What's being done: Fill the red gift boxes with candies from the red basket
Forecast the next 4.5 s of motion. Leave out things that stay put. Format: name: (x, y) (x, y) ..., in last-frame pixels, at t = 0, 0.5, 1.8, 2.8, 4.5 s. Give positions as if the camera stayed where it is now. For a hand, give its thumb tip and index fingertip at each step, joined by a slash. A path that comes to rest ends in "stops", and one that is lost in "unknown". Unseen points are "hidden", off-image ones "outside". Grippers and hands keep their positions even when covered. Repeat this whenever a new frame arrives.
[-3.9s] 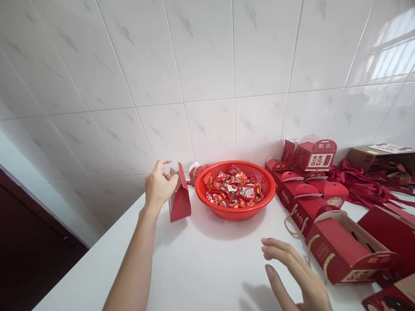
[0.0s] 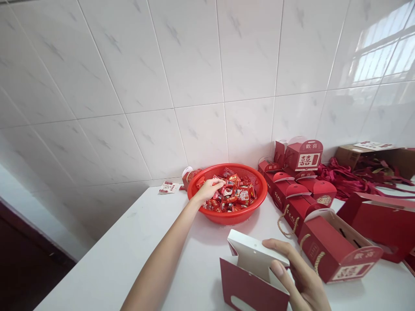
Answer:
plain red gift box with oval window: (254, 278) (256, 281) (256, 293) (270, 272) (265, 255)
handful of red wrapped candies: hidden (212, 193) (252, 252) hidden hidden
left hand: (227, 183)/(227, 185) (223, 180)/(226, 185) (271, 250)/(292, 252) (240, 205)/(243, 207) (221, 208)/(224, 202)
right hand: (273, 258)/(263, 248) (273, 258)/(263, 249) (272, 258)/(262, 238) (292, 255)/(281, 245) (286, 253)/(276, 238)

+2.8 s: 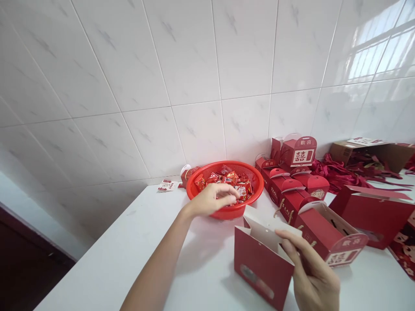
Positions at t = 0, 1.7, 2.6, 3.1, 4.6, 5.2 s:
plain red gift box with oval window: (264, 259) (260, 244) stops
left hand: (237, 199)/(239, 201) (219, 203)/(222, 198) (224, 198)/(222, 201) (224, 208)/(231, 205) (227, 187)/(227, 184) (224, 187)/(227, 179)
right hand: (284, 242)/(275, 235) (279, 241)/(271, 228) stops

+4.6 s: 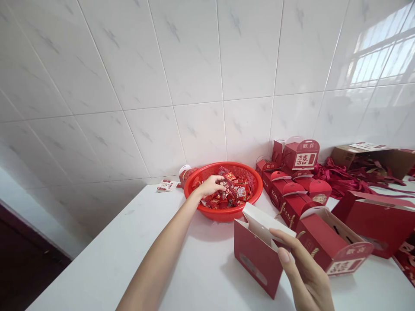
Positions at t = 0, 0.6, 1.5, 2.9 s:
plain red gift box with oval window: (259, 251) (260, 250) (249, 251) (273, 238)
left hand: (227, 189)/(227, 186) (224, 189)/(227, 181) (232, 193)/(229, 183) (269, 232)/(275, 215)
right hand: (281, 247)/(270, 234) (281, 247)/(271, 233) (261, 280)/(255, 246) (282, 247)/(286, 219)

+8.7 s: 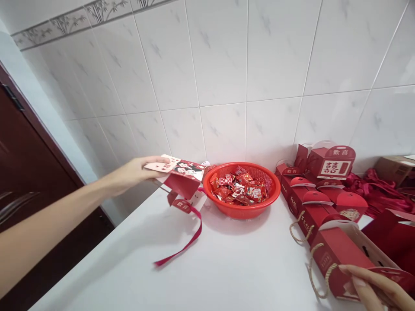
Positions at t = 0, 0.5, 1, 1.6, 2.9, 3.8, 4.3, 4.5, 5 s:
gift box with cartoon wedding couple: (182, 175) (193, 182) (202, 217) (274, 267) (269, 273) (271, 269) (270, 262) stops
red double-happiness box with rope handles: (185, 203) (177, 211) (178, 212) (178, 212) (176, 233) (182, 244) (155, 235) (163, 223) (163, 223)
crimson satin ribbon: (189, 242) (195, 231) (181, 246) (181, 246) (190, 161) (399, 236) stops
left hand: (170, 169)/(172, 164) (186, 175)/(188, 171) (205, 195)/(216, 196) (279, 277)/(287, 219) (192, 126)/(192, 127) (256, 202)/(262, 208) (190, 251)/(196, 248) (217, 221)/(217, 226) (263, 236)/(271, 231)

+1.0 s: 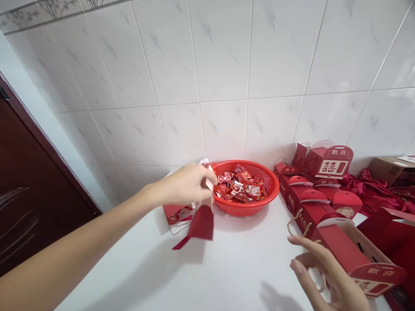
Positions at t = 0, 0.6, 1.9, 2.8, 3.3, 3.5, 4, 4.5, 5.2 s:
gift box with cartoon wedding couple: (203, 214) (275, 263) (270, 269) (272, 265) (271, 258) (270, 259) (269, 259) (261, 260) (259, 256)
red double-happiness box with rope handles: (178, 214) (178, 214) (177, 230) (184, 241) (154, 233) (162, 221) stops
crimson satin ribbon: (182, 243) (182, 243) (193, 157) (396, 234) stops
left hand: (207, 192)/(217, 193) (280, 272)/(288, 216) (194, 121)/(193, 122) (258, 199)/(264, 205) (190, 248)/(195, 245) (218, 218)/(217, 223) (264, 233)/(271, 228) (238, 192)/(239, 192) (231, 200)/(231, 193)
right hand: (294, 262)/(292, 240) (279, 246)/(285, 218) (287, 249)/(280, 238) (295, 246)/(280, 240) (301, 237)/(292, 261) (298, 237)/(286, 264) (295, 244)/(284, 235) (273, 253)/(268, 233) (276, 252)/(269, 231)

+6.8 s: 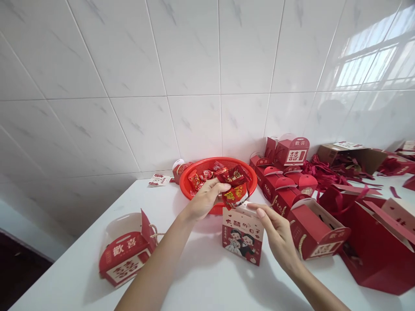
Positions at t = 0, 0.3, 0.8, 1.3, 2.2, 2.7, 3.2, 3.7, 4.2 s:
gift box with cartoon wedding couple: (243, 234) (243, 238) (244, 239) (244, 241) (247, 245) (246, 242) (247, 242) (248, 241) (247, 238)
handful of red and gold wrapped candies: (235, 188) (242, 192) (248, 206) (246, 210) (244, 212) (247, 212) (248, 214) (249, 220) hidden
left hand: (233, 187)/(230, 191) (242, 191)/(243, 197) (243, 205)/(241, 212) (235, 211)/(232, 216) (231, 211)/(224, 214) (232, 214)/(223, 216) (241, 214)/(249, 210) (241, 216)/(246, 220) (233, 217)/(241, 186)
right hand: (257, 209)/(245, 208) (251, 218)/(246, 207) (251, 221)/(244, 202) (253, 218)/(251, 212) (257, 220)/(251, 206) (261, 211)/(252, 205) (259, 216)/(253, 205) (258, 217)/(249, 218) (262, 214)/(263, 196)

